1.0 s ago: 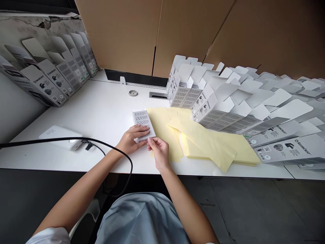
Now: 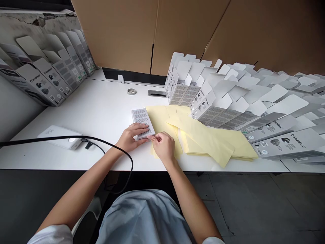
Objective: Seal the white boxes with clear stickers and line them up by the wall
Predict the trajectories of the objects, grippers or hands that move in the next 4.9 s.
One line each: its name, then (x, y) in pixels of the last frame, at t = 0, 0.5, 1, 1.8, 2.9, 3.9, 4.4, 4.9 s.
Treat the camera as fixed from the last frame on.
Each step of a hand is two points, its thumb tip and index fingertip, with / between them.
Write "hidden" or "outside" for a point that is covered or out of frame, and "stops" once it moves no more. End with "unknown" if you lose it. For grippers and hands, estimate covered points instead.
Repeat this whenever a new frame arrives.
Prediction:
white printed box: (143, 123) (143, 123) (143, 123) (144, 124) (196, 96) stops
white printed box: (41, 85) (41, 85) (41, 85) (41, 85) (41, 85) (41, 84) (41, 89) (118, 97)
left hand: (148, 140)/(151, 130) (147, 138)/(150, 130) (149, 140)/(151, 129) (149, 142)/(149, 126) (194, 106)/(192, 87) (40, 82)/(35, 78) (32, 85)/(22, 79) (111, 92)/(101, 90)
right hand: (148, 134)/(154, 141) (145, 137)/(148, 133) (150, 134)/(150, 128) (152, 128)/(152, 125) (169, 149)/(167, 141) (165, 146)/(163, 144) (166, 145)/(164, 144) (202, 129)/(200, 129)

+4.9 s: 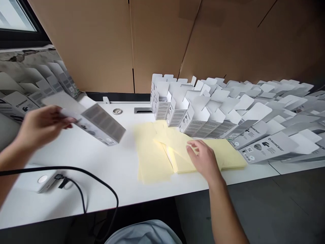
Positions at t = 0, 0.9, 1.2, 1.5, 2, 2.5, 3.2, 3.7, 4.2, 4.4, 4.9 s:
white printed box: (97, 124) (135, 141) (131, 142) stops
yellow sticker sheet: (185, 150) (180, 162) (164, 170) (160, 175) (154, 189) (156, 198) (157, 211) (168, 179) (200, 153) stops
left hand: (88, 121)/(78, 119) (126, 128)/(121, 126) (149, 156)/(149, 147) (148, 169)/(144, 151) (147, 176)/(150, 162) (157, 186)/(155, 178) (156, 184)/(159, 183) (149, 153)/(148, 156) (142, 149)/(142, 152) (141, 154)/(142, 155) (140, 168)/(145, 169)
right hand: (188, 145)/(186, 144) (191, 154)/(187, 147) (181, 176)/(177, 163) (173, 169)/(173, 153) (163, 181)/(166, 179) (160, 184)/(172, 184) (161, 187)/(178, 180) (186, 167)/(183, 161) (218, 146)/(225, 144) (193, 150)/(194, 150) (149, 160)/(150, 167)

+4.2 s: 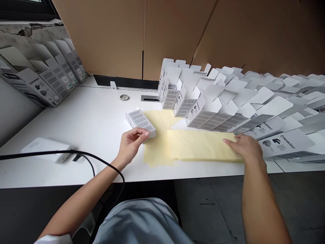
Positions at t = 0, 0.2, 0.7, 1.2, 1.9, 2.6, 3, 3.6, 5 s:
left hand: (150, 133)/(149, 136) (148, 137)/(149, 138) (146, 151)/(151, 152) (150, 139)/(152, 126) (147, 139)/(150, 128) (147, 139)/(150, 128) (147, 139)/(150, 128) (146, 139)/(150, 128) (146, 135)/(143, 118)
right hand: (224, 139)/(231, 138) (199, 139)/(200, 140) (156, 143)/(156, 150) (158, 134)/(157, 136) (147, 134)/(147, 138) (147, 135)/(147, 139) (146, 134)/(149, 141) (143, 136)/(145, 131) (147, 130)/(148, 129)

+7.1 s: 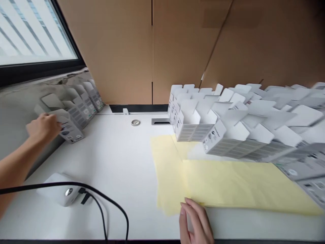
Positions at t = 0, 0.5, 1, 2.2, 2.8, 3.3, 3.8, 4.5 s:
white printed box: (67, 126) (109, 143) (156, 162) (155, 157) stops
yellow sticker sheet: (244, 183) (244, 183) (235, 183) (202, 224) (208, 202) (195, 179) (180, 197) (161, 196)
right hand: (184, 209)/(180, 206) (225, 203)/(219, 198) (219, 167)/(218, 162) (250, 214)/(240, 204) (265, 192)/(257, 189) (271, 191)/(257, 176) (224, 209)/(218, 200) (191, 195)/(187, 192)

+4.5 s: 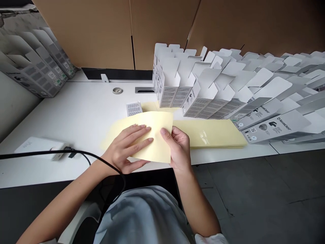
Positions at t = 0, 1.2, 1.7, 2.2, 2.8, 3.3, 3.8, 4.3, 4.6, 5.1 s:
yellow sticker sheet: (140, 137) (116, 146) (126, 149) (127, 150) stops
left hand: (147, 160)/(153, 140) (151, 142)/(153, 147) (155, 142)/(154, 150) (154, 142)/(150, 151) (154, 141)/(148, 147) (156, 141)/(155, 149) (154, 141)/(153, 149) (156, 140)/(160, 146) (157, 143)/(164, 141) (154, 137)/(153, 144)
right hand: (161, 129)/(159, 130) (152, 147)/(149, 153) (157, 147)/(159, 157) (158, 148)/(160, 158) (159, 148)/(162, 158) (158, 147)/(157, 152) (157, 147)/(157, 154) (158, 145)/(157, 146) (164, 141)/(160, 141) (158, 140)/(153, 142)

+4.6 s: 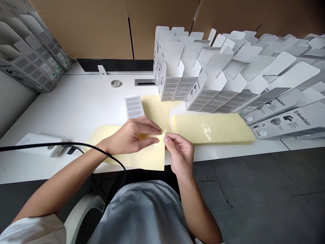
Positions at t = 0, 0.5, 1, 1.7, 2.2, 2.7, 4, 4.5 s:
yellow sticker sheet: (127, 149) (124, 150) (125, 149) (124, 148) (125, 148) (124, 145) (119, 153) (119, 153)
left hand: (157, 141)/(164, 138) (153, 134)/(152, 141) (153, 134)/(154, 140) (151, 133)/(151, 140) (155, 133)/(156, 137) (148, 115)/(148, 119) (130, 135)/(129, 124) (138, 128)/(141, 120)
right hand: (165, 138)/(161, 138) (158, 137)/(153, 140) (158, 137)/(154, 140) (156, 136)/(154, 139) (158, 136)/(155, 138) (165, 138)/(163, 143) (144, 125)/(143, 129) (138, 124)/(139, 128)

